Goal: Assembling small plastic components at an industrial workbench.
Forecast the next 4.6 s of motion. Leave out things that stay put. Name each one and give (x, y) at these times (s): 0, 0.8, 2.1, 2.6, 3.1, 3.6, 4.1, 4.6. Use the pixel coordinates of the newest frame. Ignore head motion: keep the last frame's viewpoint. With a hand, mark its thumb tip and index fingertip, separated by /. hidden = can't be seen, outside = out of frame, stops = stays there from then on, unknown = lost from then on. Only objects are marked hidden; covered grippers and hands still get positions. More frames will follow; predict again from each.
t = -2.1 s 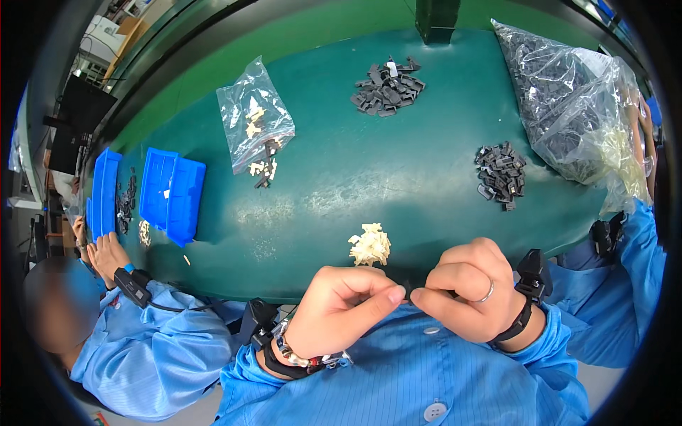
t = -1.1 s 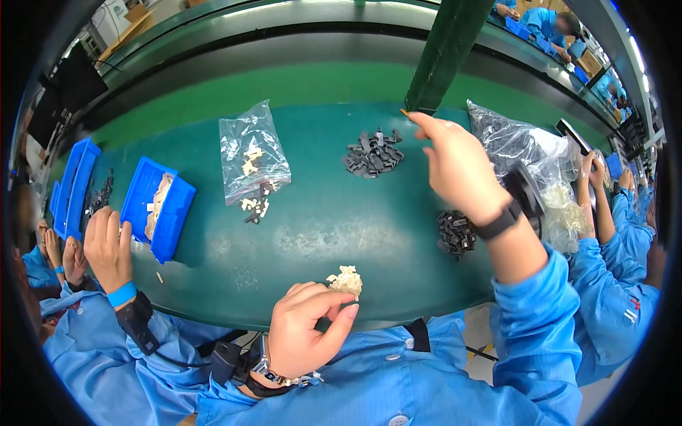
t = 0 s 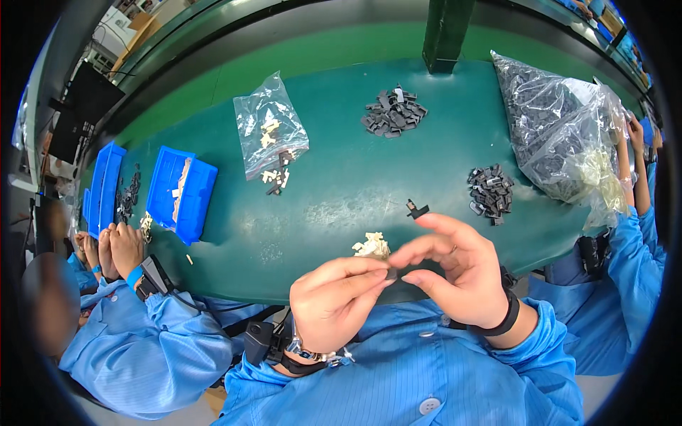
thin black adhesive flex strip: (417, 210) (385, 275) (392, 311) (390, 295) hidden hidden hidden hidden
small black plastic shell: (392, 274) (383, 281) (398, 314) (395, 296) hidden hidden hidden hidden
left hand: (382, 279)/(382, 267) (367, 279)/(358, 283) (383, 311)/(355, 320) (387, 296)/(358, 305) (366, 276)/(342, 278) (278, 220)/(270, 199) (273, 196)/(267, 189) (266, 212)/(271, 207)
right hand: (408, 278)/(410, 222) (393, 285)/(394, 284) (399, 320)/(396, 301) (398, 305)/(398, 287) (493, 221)/(494, 211) (527, 197)/(522, 183) (495, 222)/(490, 212) (469, 243)/(468, 232)

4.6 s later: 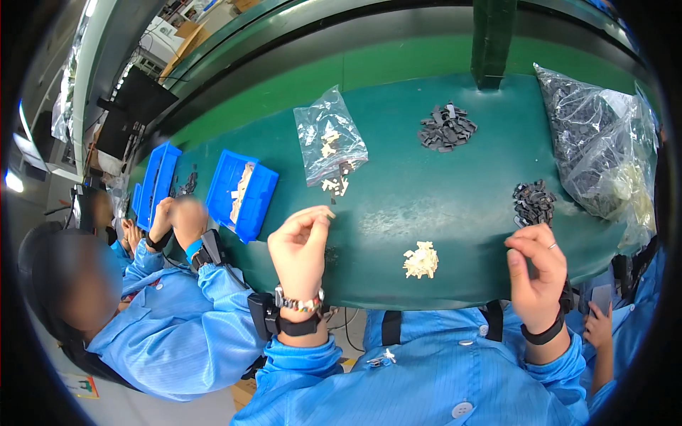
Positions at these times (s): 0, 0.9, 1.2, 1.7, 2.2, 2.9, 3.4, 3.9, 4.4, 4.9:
thin black adhesive flex strip: hidden (430, 272) (405, 261) (411, 266) (417, 271) (416, 271) (424, 279) (427, 278) (476, 275) (468, 286)
left hand: (322, 217)/(326, 213) (418, 277)/(421, 273) (396, 266)/(400, 262) unknown
right hand: (509, 254)/(508, 244) (437, 279)/(437, 276) (444, 272)/(439, 260) (433, 277)/(428, 266) (421, 280)/(420, 272) (427, 281)/(427, 275) (431, 287)/(432, 285) (435, 289)/(437, 288) (474, 288)/(477, 284) (468, 296)/(468, 288)

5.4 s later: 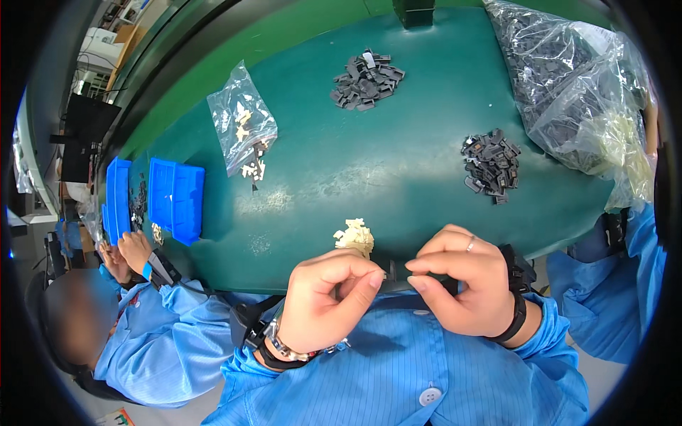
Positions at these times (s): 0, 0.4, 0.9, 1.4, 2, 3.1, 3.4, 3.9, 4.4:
thin black adhesive flex strip: (393, 271) (394, 275) (394, 48) (379, 128) (356, 229) (381, 272) (380, 274) (380, 272) (360, 286)
small black plastic shell: hidden hidden hidden hidden (366, 291) (373, 277) (373, 280) (374, 277) (361, 289)
left hand: (377, 279)/(381, 281) (383, 280)/(384, 278) (337, 264)/(332, 274) (332, 265)/(326, 275) (351, 283)/(353, 274) (353, 277)/(358, 270) (351, 278)/(355, 272) (352, 276)/(358, 270) (349, 284)/(348, 286)
right hand: (410, 281)/(412, 272) (403, 280)/(406, 278) (434, 84)/(405, 54) (414, 55)/(391, 24) (383, 293)/(358, 236) (383, 282)/(385, 279) (381, 285)/(385, 280) (382, 287)/(384, 279) (371, 298)/(377, 291)

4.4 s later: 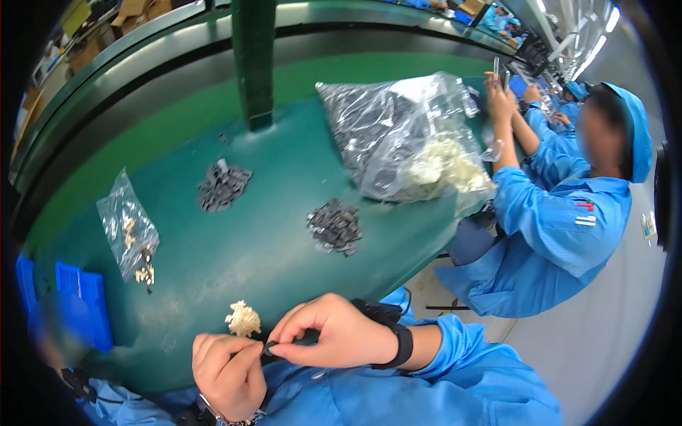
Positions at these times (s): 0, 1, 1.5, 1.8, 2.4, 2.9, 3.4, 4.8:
thin black adhesive flex strip: (267, 347) (254, 349) hidden hidden hidden (289, 341) hidden hidden
small black plastic shell: (270, 349) (254, 351) (245, 341) (240, 337) (230, 326) (290, 342) hidden hidden
left hand: (259, 349)/(258, 349) (245, 346)/(252, 339) (215, 336)/(214, 331) (208, 323)/(209, 320) (225, 324)/(221, 328) (219, 342)/(208, 356) (213, 361)/(202, 377) (154, 310)/(146, 304)
right hand: (281, 355)/(284, 348) (271, 359)/(259, 345) (241, 353)/(244, 345) (236, 345)/(243, 338) (249, 343)/(256, 331) (289, 352)/(287, 337) (352, 262)/(352, 244) (385, 232)/(378, 228)

